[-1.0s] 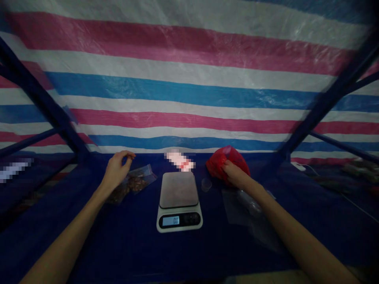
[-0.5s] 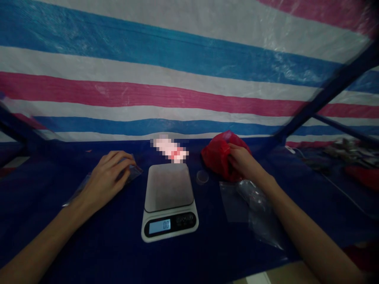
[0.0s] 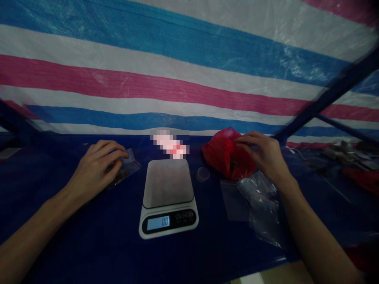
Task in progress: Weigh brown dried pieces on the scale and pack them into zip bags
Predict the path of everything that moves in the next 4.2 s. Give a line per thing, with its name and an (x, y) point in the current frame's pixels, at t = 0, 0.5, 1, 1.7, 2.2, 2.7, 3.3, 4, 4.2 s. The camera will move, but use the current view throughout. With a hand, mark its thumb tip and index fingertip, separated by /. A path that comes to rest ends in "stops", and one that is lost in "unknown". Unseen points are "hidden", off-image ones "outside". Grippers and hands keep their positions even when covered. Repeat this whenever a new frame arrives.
right hand: (239, 144)/(232, 144) (235, 149)/(231, 149) (206, 173)/(194, 171) (205, 174)/(191, 165) (200, 176)/(188, 165) (226, 228)/(219, 223) (226, 182)/(228, 183) (235, 166)/(226, 161) (221, 161)/(217, 158)

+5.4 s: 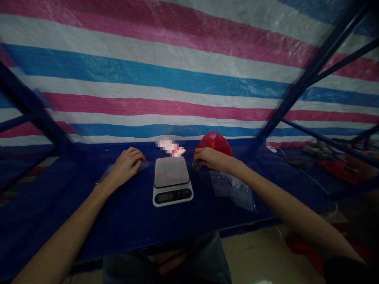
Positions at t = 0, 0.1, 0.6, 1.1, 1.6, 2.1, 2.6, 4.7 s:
right hand: (199, 162)/(196, 167) (199, 163)/(195, 168) (222, 149)/(215, 152) (214, 155)/(209, 154) (217, 142)/(211, 141) (199, 164)/(193, 168) (192, 164)/(188, 164) unknown

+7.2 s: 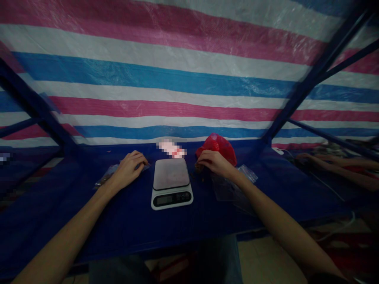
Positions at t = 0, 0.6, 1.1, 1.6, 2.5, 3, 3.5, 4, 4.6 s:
small clear plastic cup: (199, 168) (199, 168) (199, 168) (199, 168) (199, 168) (200, 162) (174, 172) stops
portion of brown dried pieces: (199, 167) (199, 167) (199, 167) (199, 167) (199, 167) (200, 161) (173, 170) stops
right hand: (198, 161)/(196, 165) (198, 162)/(197, 164) (206, 151)/(201, 152) (211, 174)/(204, 167) (194, 190)/(190, 192) (195, 166)/(195, 144) (173, 179)/(167, 149) (194, 163)/(188, 156) (199, 165)/(195, 167)

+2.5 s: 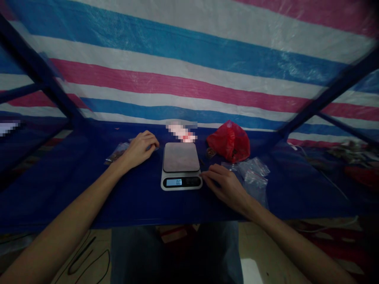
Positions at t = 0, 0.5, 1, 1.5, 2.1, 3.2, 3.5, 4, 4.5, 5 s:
small clear plastic cup: (211, 152) (212, 149) (184, 157) stops
clear zip bag: (233, 180) (233, 180) (233, 180) (233, 180) (233, 180) (234, 179) (229, 181) (198, 170) (172, 161) (150, 154)
portion of brown dried pieces: (211, 151) (212, 148) (184, 155) stops
left hand: (155, 145)/(158, 149) (157, 145)/(159, 149) (156, 146)/(159, 150) (156, 145)/(159, 149) (156, 145)/(159, 150) (150, 139)/(155, 143) (199, 181)/(202, 155) (175, 217)/(186, 210) (154, 195)/(169, 189) (156, 157)/(162, 148)
right hand: (205, 177)/(200, 178) (206, 153)/(209, 130) (183, 164)/(180, 133) (206, 150)/(200, 142) (210, 153)/(206, 154) (228, 164)/(228, 166) (228, 165)/(230, 169) (173, 274)/(166, 235) (154, 224)/(145, 205) (187, 164)/(182, 152)

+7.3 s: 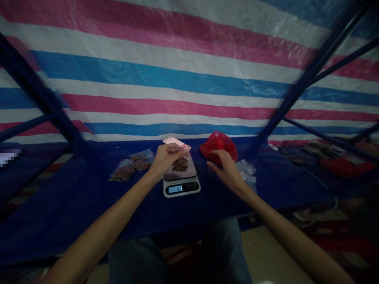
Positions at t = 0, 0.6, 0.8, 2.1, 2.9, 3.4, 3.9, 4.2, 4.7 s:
clear zip bag: (180, 162) (181, 161) (181, 162) (185, 164) (132, 156) (138, 163) hidden hidden hidden
portion of brown dried pieces: (180, 166) (182, 164) (181, 165) (185, 168) (131, 161) (137, 166) hidden hidden hidden
left hand: (189, 150)/(186, 151) (181, 149)/(180, 152) (178, 148)/(178, 152) (184, 155)/(183, 158) (132, 144)/(129, 146) (142, 137)/(142, 133) (150, 150)/(152, 150) stops
right hand: (207, 162)/(207, 156) (188, 150)/(187, 154) (188, 150)/(187, 155) (184, 155)/(183, 160) (227, 159)/(221, 160) (233, 163)/(226, 158) unknown

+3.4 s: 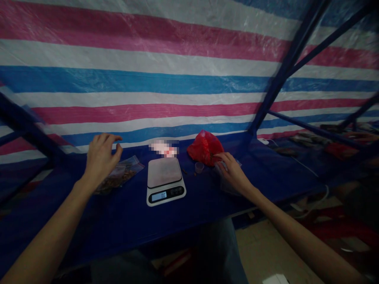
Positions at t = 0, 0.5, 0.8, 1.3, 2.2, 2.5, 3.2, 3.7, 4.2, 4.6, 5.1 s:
left hand: (120, 144)/(122, 140) (132, 157)/(135, 157) (131, 156)/(135, 158) (130, 156)/(135, 158) (131, 158)/(135, 160) (131, 158)/(134, 160) (132, 159)/(135, 161) (131, 159)/(134, 161) stops

